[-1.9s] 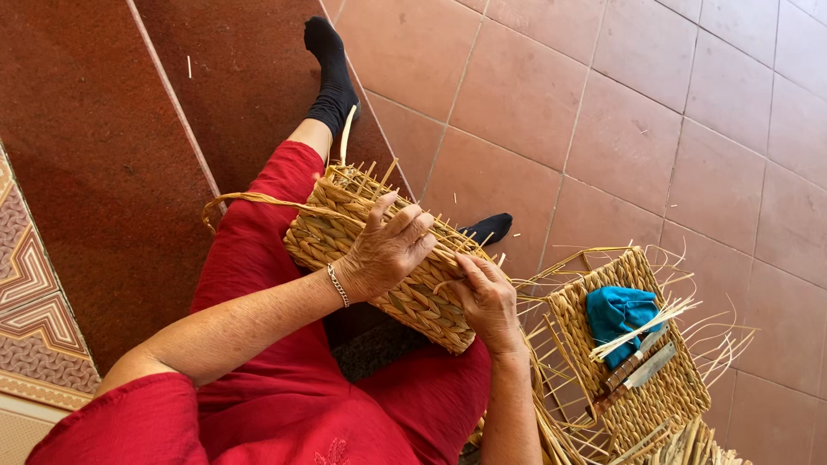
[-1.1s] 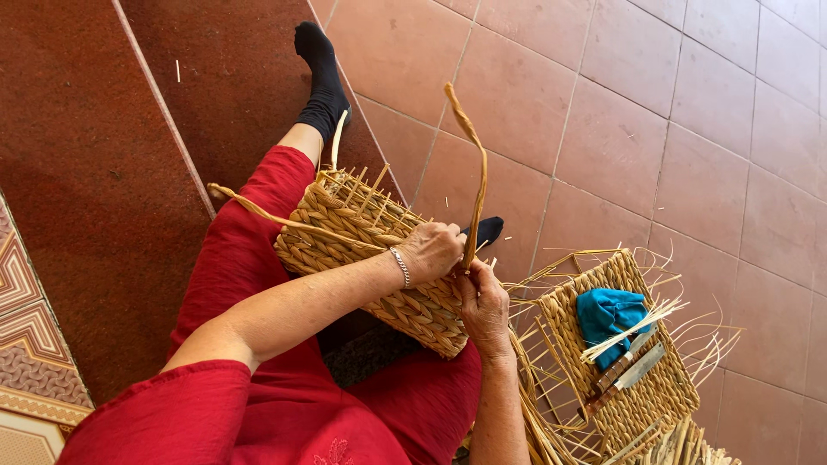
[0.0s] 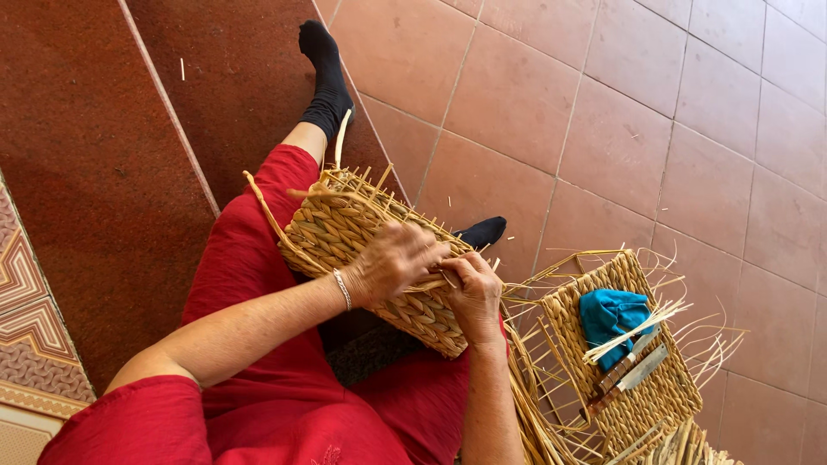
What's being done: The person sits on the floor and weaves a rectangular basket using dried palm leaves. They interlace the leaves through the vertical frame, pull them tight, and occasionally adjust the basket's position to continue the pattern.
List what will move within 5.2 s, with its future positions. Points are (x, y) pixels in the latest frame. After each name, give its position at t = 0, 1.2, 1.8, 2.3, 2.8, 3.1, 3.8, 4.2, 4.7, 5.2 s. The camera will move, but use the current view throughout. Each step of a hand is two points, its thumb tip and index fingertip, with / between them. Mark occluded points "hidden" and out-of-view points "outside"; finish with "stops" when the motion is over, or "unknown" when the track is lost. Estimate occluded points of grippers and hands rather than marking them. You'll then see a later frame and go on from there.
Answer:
long dried palm leaf: hidden hidden hidden (531, 353) (413, 294) (396, 277) (336, 241) (302, 249) (286, 277) (264, 274)
left hand: (428, 266)/(442, 247) (339, 216)/(298, 210) (318, 210)/(296, 215) (327, 209)/(316, 186) (408, 293)/(417, 295) (385, 272)/(401, 272) (294, 123)/(308, 139) (189, 71)/(210, 88) (101, 52)/(120, 57) outside
right hand: (446, 268)/(447, 262) (445, 248)/(449, 251) (496, 358)/(503, 358) (526, 348)/(540, 342) (416, 310)/(412, 298) (393, 284)/(393, 286) (355, 301)/(355, 317) (365, 358)/(367, 367) (406, 421)/(420, 419) (537, 391)/(566, 379)

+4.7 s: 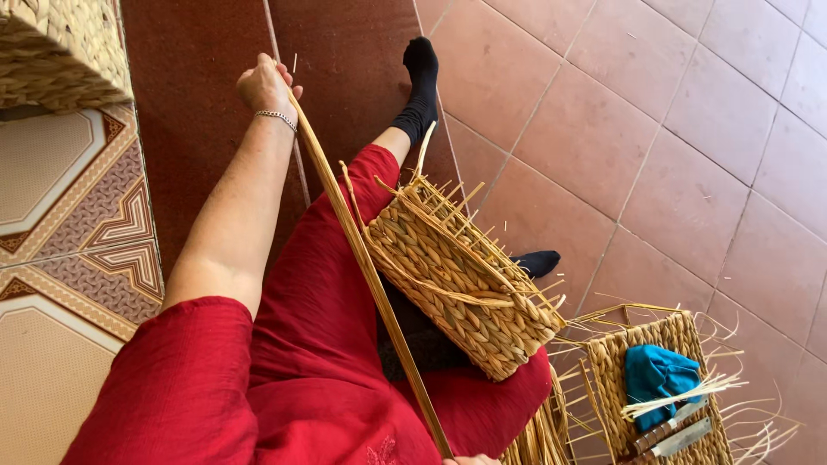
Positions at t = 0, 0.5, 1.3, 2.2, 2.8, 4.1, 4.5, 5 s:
long dried palm leaf: (368, 271) (357, 265) (560, 402) (588, 417) (585, 408) (361, 201) (351, 181) (366, 185)
left hand: (257, 44)/(271, 51) outside/(193, 4) (397, 328)/(402, 321) (574, 428)/(545, 443) (500, 432)/(487, 448) (478, 330)/(480, 319) (493, 280)/(487, 273) (506, 299)/(507, 289)
right hand: (452, 436)/(463, 438) (593, 439)/(621, 435) (677, 447)/(673, 414) (705, 396)/(693, 387) (686, 388)/(675, 380) (491, 324)/(495, 321) (524, 310)/(534, 301) (511, 316)/(516, 316)

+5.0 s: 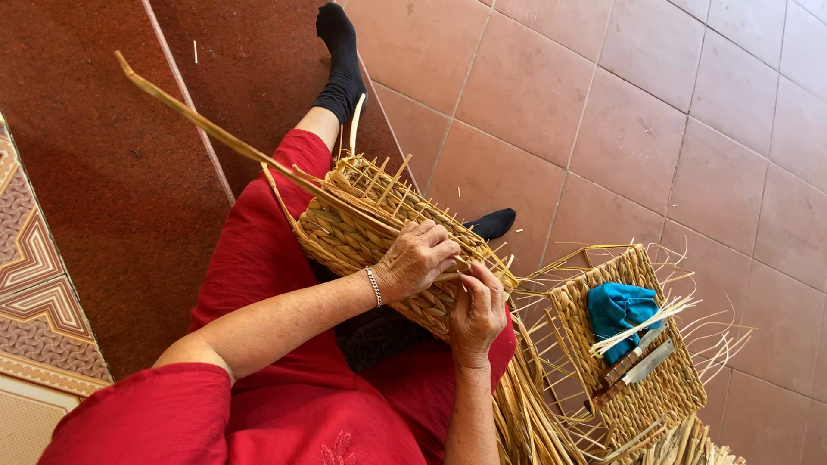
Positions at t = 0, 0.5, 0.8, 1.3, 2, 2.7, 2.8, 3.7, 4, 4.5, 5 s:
long dried palm leaf: (284, 172) (294, 172) (324, 195) (324, 197) (335, 210) (283, 219) (284, 220) (280, 215) (270, 180) (321, 182) (379, 302)
left hand: (455, 264)/(453, 253) (451, 266)/(452, 246) (402, 273)/(403, 265) (414, 228)/(413, 228) (461, 233)/(461, 232) (402, 218)/(402, 211) (396, 221)/(395, 215) (347, 249)/(348, 239) (302, 192)/(295, 194) (342, 134)/(336, 113) (422, 271)/(442, 254)
right hand: (461, 279)/(465, 278) (470, 248)/(480, 237) (465, 243)/(470, 234) (462, 254)/(463, 240) (465, 252)/(466, 243) (445, 253)/(445, 245) (445, 246)/(447, 243) (445, 241)/(442, 230) (433, 260)/(438, 238) (433, 262)/(438, 257) (427, 273)/(436, 262)

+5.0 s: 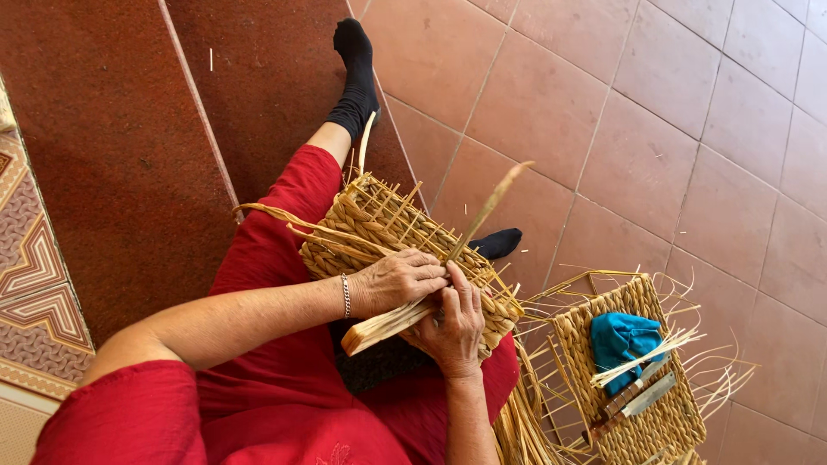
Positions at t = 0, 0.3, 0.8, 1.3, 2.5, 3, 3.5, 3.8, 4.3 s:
rectangular woven basket: (411, 267) (412, 272) (412, 277) (413, 278) (409, 280) (403, 285) (405, 283) stops
long dried palm leaf: (381, 327) (383, 325) (382, 315) (443, 266) (387, 198) (385, 206) (386, 205) (387, 213) (394, 211)
left hand: (426, 297)/(447, 281) (451, 177)/(464, 177) (437, 263)/(445, 278) (421, 206)/(423, 204) (386, 213)/(389, 207) (420, 250)/(416, 249) (408, 237)/(408, 235) (402, 236)/(402, 235) (404, 222)/(390, 221)
right hand: (430, 300)/(440, 291) (420, 292)/(438, 291) (413, 289)/(436, 277) (450, 302)/(465, 286) (447, 279)/(449, 266) (516, 295)/(518, 279) (474, 275)/(478, 253) (458, 263)/(456, 258) (441, 263)/(445, 251)

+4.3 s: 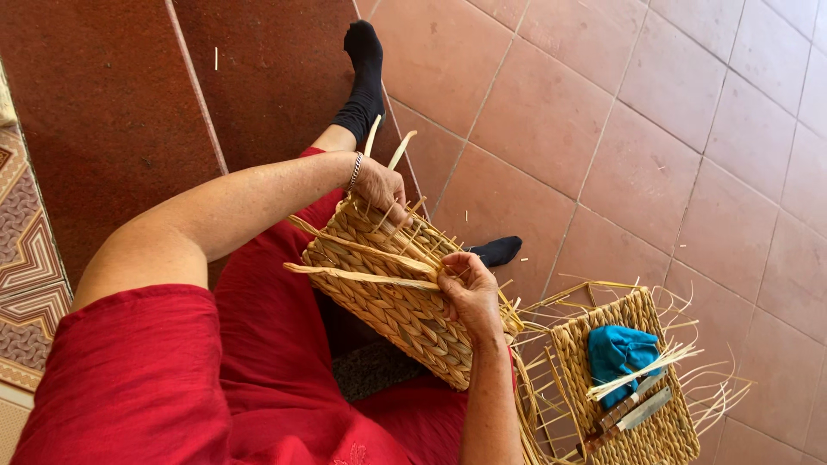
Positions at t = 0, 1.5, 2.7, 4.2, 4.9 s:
rectangular woven basket: (407, 289) (414, 278) (417, 285) (417, 282) (423, 281)
long dried palm leaf: (394, 220) (395, 287) (264, 240) (237, 290) (285, 287)
left hand: (404, 230)/(390, 229) (365, 297)/(360, 296) (378, 301)/(383, 253) (415, 275)/(434, 256) (356, 262)/(335, 255)
right hand: (440, 274)/(444, 261) (443, 253)/(443, 250) (439, 262)/(440, 249) (429, 260)/(427, 254) (433, 250)/(440, 252)

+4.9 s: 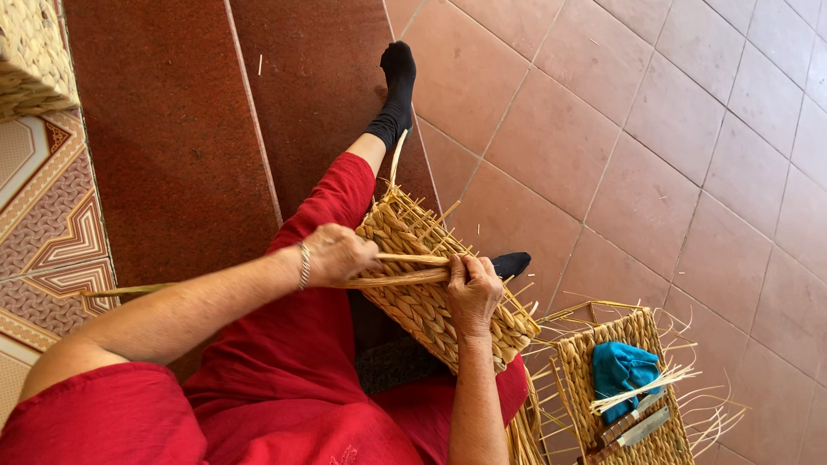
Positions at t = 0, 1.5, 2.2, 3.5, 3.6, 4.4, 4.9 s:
long dried palm leaf: (310, 282) (350, 156) (307, 209) (439, 265) (439, 267) (434, 259) (341, 177)
left hand: (377, 263)/(358, 256) (436, 262)/(436, 251) (423, 242)/(440, 233) (430, 279)/(429, 264) (431, 281)/(444, 252) (438, 260)/(435, 259) (417, 222)/(423, 220)
right hand: (453, 256)/(460, 259) (454, 260)/(457, 245) (452, 264)/(458, 242) (448, 264)/(456, 247) (448, 264)/(456, 247) (445, 264)/(450, 251) (441, 255)/(443, 245)

